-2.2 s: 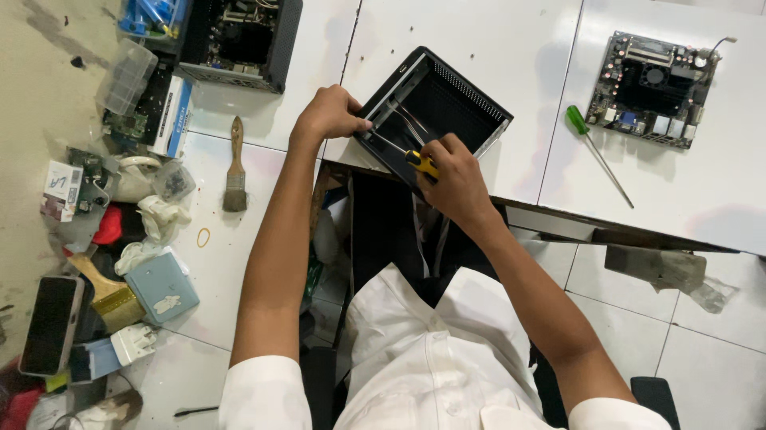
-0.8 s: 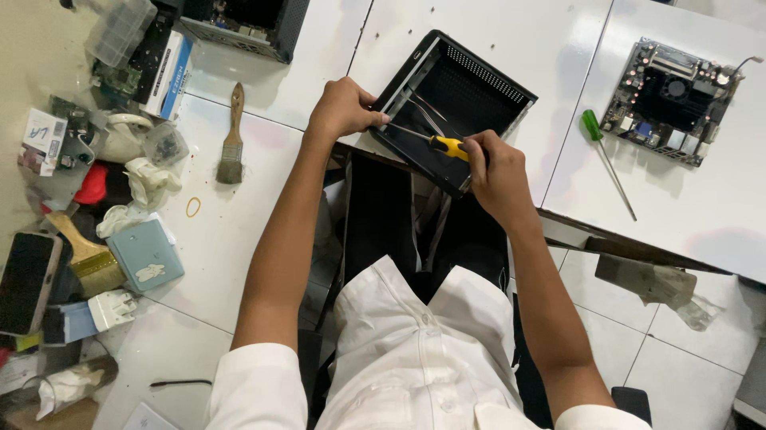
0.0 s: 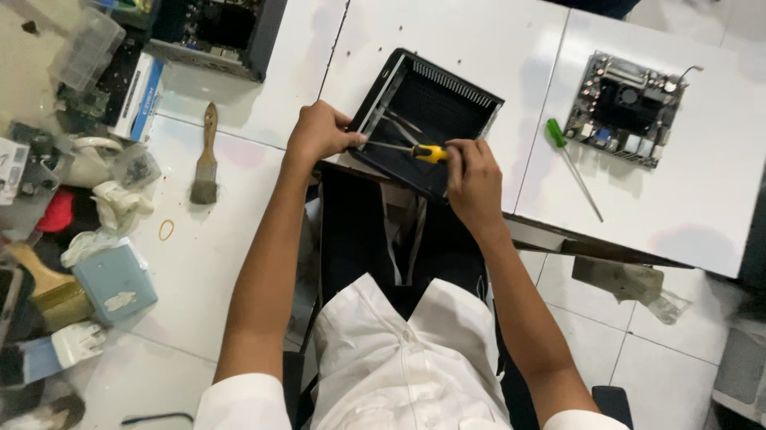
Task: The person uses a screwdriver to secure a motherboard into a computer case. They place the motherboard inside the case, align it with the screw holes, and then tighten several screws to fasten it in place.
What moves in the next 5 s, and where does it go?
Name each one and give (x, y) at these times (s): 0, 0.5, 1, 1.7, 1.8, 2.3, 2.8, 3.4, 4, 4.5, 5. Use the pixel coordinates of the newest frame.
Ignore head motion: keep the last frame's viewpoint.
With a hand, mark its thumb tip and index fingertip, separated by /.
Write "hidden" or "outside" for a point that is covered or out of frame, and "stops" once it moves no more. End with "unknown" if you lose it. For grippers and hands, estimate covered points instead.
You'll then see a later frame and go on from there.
yellow and black screwdriver: (421, 152) (418, 161) (419, 166) (413, 166) (410, 166) (416, 168) (415, 166) (418, 170) (414, 171) (418, 168) (413, 172)
left hand: (356, 138)/(350, 122) (376, 119)/(360, 122) (366, 131)/(356, 111) (369, 126)/(355, 104) (365, 127)/(351, 103) (369, 128)/(356, 106) stops
right hand: (451, 148)/(448, 145) (446, 180)/(442, 157) (445, 183)/(444, 158) (442, 184)/(452, 149) (441, 179)/(437, 161) (446, 181)/(451, 167) (440, 178)/(451, 161) (439, 179)/(442, 166) (448, 188)/(457, 173) (446, 189)/(446, 165) (442, 194)/(439, 171)

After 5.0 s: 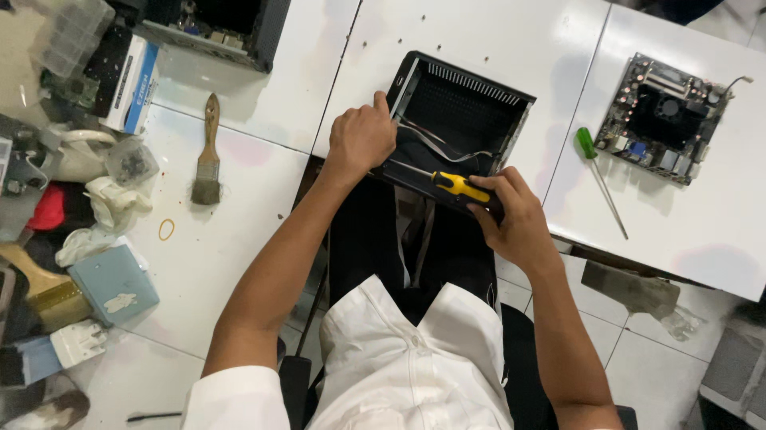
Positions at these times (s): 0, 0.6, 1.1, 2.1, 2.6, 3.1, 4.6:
yellow and black screwdriver: (442, 180) (447, 181) (450, 168) (452, 166) (451, 173) (441, 175) (428, 173)
left hand: (391, 124)/(377, 103) (390, 120)/(382, 94) (394, 107)/(399, 80) (408, 98)/(395, 80) (408, 102)/(396, 80) (407, 102)/(394, 87) (411, 104)/(411, 86)
right hand: (472, 206)/(472, 182) (486, 184)/(477, 180) (484, 173)/(479, 171) (472, 183)/(481, 169) (470, 188)/(480, 176) (457, 201)/(464, 178) (435, 184)/(434, 170)

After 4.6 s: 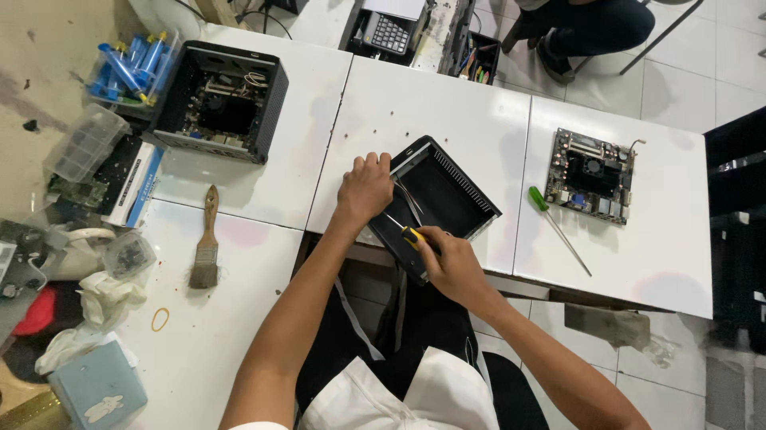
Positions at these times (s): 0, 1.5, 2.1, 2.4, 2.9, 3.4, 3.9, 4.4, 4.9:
black mini computer case: (433, 205) (426, 199) (427, 196) (426, 201) (414, 209) stops
yellow and black screwdriver: (410, 235) (405, 241) (395, 238) (412, 252) (493, 217) (488, 196) (494, 194) stops
bundle of thin case wires: (409, 203) (409, 203) (409, 203) (409, 203) (409, 203) (409, 203) (394, 194) (393, 144) (349, 132)
left hand: (387, 180)/(384, 165) (377, 164)/(385, 161) (381, 168)/(382, 170) (392, 172)/(383, 166) (380, 179)/(382, 163) (408, 198)/(382, 169) (405, 191)/(387, 162) (399, 170)/(400, 148) (364, 136)/(363, 142)
right hand: (418, 244)/(415, 232) (400, 235)/(418, 261) (393, 247)/(405, 251) (396, 234)/(399, 251) (489, 227)/(485, 211) (489, 212)/(495, 191) (492, 207)/(501, 189) (495, 208)/(503, 189) (508, 202)/(516, 184)

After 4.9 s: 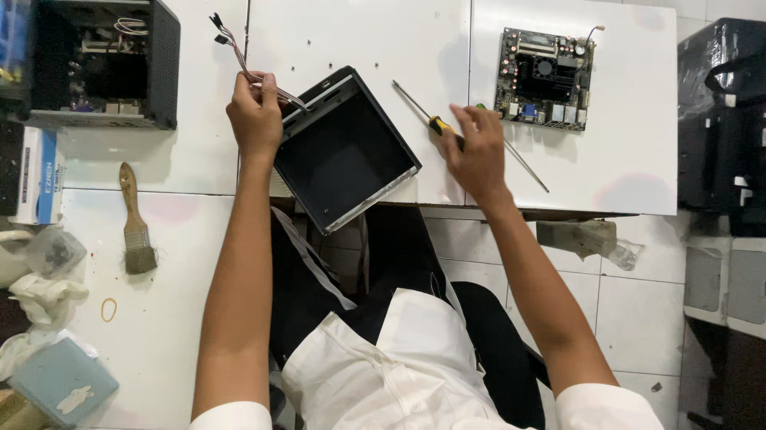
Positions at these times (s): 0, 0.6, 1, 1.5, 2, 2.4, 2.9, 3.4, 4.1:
motherboard with black fan: (545, 79) (544, 71) (529, 44) (346, 158) (330, 163) (338, 159) (334, 154) (331, 156) (344, 157)
bundle of thin case wires: (249, 74) (235, 85) (232, 92) (244, 92) (245, 90) (240, 93) (236, 93) (236, 93) (249, 97)
left hand: (267, 76)/(270, 83) (267, 79)/(267, 84) (269, 80)/(268, 85) (280, 87)/(283, 91) (285, 85)/(288, 87) (282, 91)/(286, 96) (276, 90)/(281, 97) stops
right hand: (446, 128)/(452, 105) (522, 123)/(529, 106) (535, 109)/(524, 96) (379, 215)/(366, 206) (354, 218)/(349, 210) (348, 206)/(344, 202) (340, 197)/(334, 191) (360, 182)/(348, 170) (364, 166)/(330, 137)

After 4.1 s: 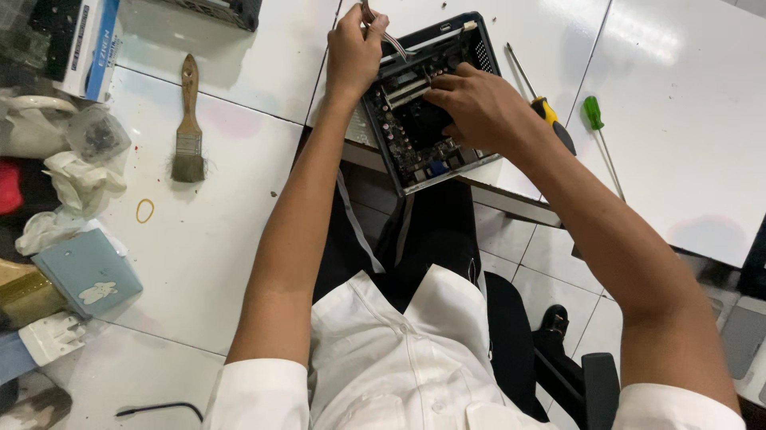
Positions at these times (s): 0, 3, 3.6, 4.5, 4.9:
black mini computer case: (433, 103) (432, 116) stops
yellow and black screwdriver: (541, 107) (541, 107) (541, 107) (550, 91) (548, 93)
motherboard with black fan: (431, 117) (431, 130) stops
bundle of thin case wires: (372, 20) (396, 50) (359, 32) (349, 85) (349, 85)
left hand: (383, 17)/(381, 24) (384, 24)/(380, 14) (377, 27)/outside outside outside
right hand: (449, 133)/(423, 91) (400, 159)/(416, 113) (437, 143)/(442, 104) (545, 110)/(561, 93) (541, 108)/(560, 89)

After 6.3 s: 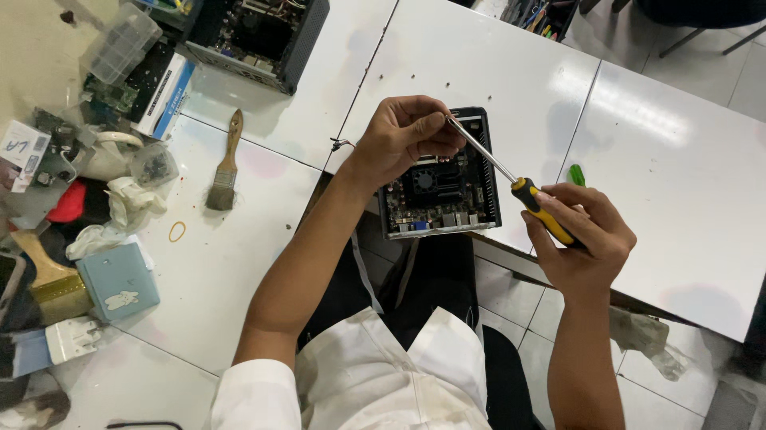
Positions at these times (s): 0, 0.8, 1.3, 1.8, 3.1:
yellow and black screwdriver: (523, 189) (490, 180) (514, 176) (512, 160) (481, 158)
small screw: (450, 117) (441, 135) (482, 126) (440, 130) (397, 159)
left hand: (440, 121)/(451, 120) (434, 137)/(436, 128) (450, 149)/(449, 116) (387, 142)/(392, 104) (490, 229)/(442, 161)
right hand: (528, 208)/(541, 196) (525, 192)/(514, 189) (543, 190)/(535, 188) (552, 164)/(560, 166) (507, 146)/(526, 145)

